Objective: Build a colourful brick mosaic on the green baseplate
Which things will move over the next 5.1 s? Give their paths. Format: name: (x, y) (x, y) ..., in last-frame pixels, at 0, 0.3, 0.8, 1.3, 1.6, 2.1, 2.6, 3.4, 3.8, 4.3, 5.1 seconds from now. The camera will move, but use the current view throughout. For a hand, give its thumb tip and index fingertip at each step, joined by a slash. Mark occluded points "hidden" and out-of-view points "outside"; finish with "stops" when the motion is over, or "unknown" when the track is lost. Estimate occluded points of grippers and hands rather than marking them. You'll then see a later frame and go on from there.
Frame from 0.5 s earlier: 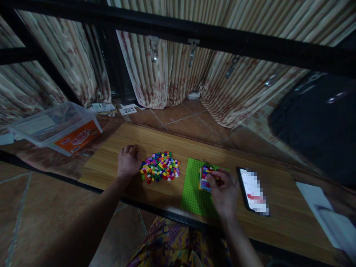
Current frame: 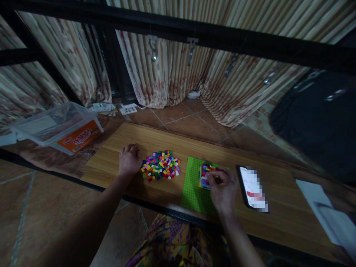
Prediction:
small pale brick: hidden hidden hidden hidden hidden (177, 175) (176, 176) (202, 174) stops
right hand: (210, 173)/(209, 175) (211, 174)/(210, 175) (179, 178)/(175, 177) (179, 177)/(175, 175) (180, 177)/(175, 176) (180, 177)/(176, 176) (178, 178)/(174, 179) (205, 179)/(201, 175) (206, 176)/(203, 174) (208, 177)/(205, 175) (208, 176)/(207, 175)

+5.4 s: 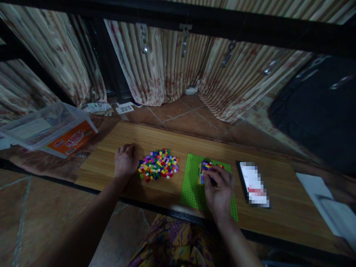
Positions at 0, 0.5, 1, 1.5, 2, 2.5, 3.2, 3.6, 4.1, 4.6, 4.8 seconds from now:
small pink brick: hidden hidden hidden hidden (177, 171) (179, 181) (203, 173) (204, 173) (204, 174) hidden hidden
right hand: (206, 175)/(204, 173) (210, 175)/(207, 172) (206, 169)/(209, 163) (200, 171)/(201, 165) (178, 173)/(175, 168) (183, 183)/(177, 180) (206, 177)/(203, 175) (208, 177)/(206, 175) (208, 177)/(207, 176) (209, 180)/(206, 175) (211, 182)/(205, 175)

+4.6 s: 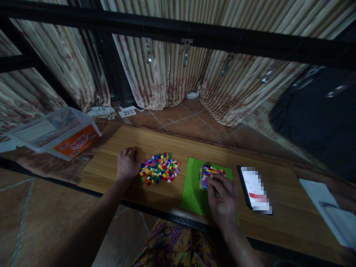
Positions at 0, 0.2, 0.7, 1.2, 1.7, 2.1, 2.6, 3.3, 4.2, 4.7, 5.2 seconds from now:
small white brick: hidden hidden hidden (168, 181) (172, 185) (189, 187) (202, 178) (204, 178) hidden hidden hidden
right hand: (210, 185)/(207, 179) (212, 187)/(206, 179) (204, 189)/(200, 182) (170, 183)/(168, 182) (174, 186)/(172, 188) (193, 190)/(188, 188) (206, 182)/(200, 179) (208, 184)/(203, 180) (217, 184)/(210, 175) (214, 188)/(204, 178) (184, 177)/(178, 173)

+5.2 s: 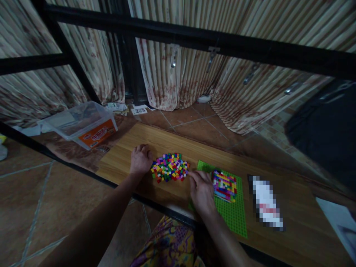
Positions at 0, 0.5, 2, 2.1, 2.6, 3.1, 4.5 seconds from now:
small lilac brick: hidden (186, 170) (221, 186) (222, 187) hidden hidden hidden
left hand: (149, 151)/(150, 147) (149, 151)/(150, 147) (150, 151)/(150, 146) (150, 151)/(150, 146) (150, 151)/(150, 146) (149, 150)/(149, 147) (245, 178)/(234, 176)
right hand: (194, 178)/(188, 174) (188, 173)/(184, 172) (225, 190)/(222, 187) (225, 190)/(223, 187) (229, 196)/(221, 187) (228, 199)/(220, 186) (283, 196)/(278, 189)

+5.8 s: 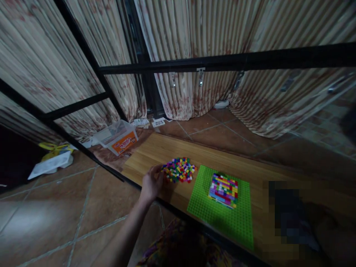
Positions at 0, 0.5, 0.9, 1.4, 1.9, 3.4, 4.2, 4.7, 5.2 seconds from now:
small red brick: hidden hidden (172, 174) (205, 181) (207, 185) (216, 188) (216, 190) hidden hidden
left hand: (163, 172)/(165, 167) (168, 184)/(169, 179) (174, 179)/(176, 175) (208, 186)/(207, 180) (208, 185)/(207, 185) (213, 191)/(217, 189) (213, 197)/(220, 191) (212, 198)/(219, 188) (182, 181)/(184, 175)

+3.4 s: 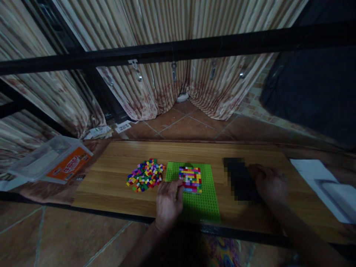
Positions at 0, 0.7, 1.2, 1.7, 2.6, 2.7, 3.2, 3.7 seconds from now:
small dark pink brick: hidden hidden hidden (150, 182) (176, 188) (179, 187) (181, 185) (181, 184)
left hand: (181, 187)/(183, 184) (182, 193)/(187, 184) (180, 194)/(185, 182) (151, 187)/(152, 180) (175, 190)/(179, 187) (178, 189)/(182, 187) (180, 186)/(183, 184) (180, 185)/(184, 184)

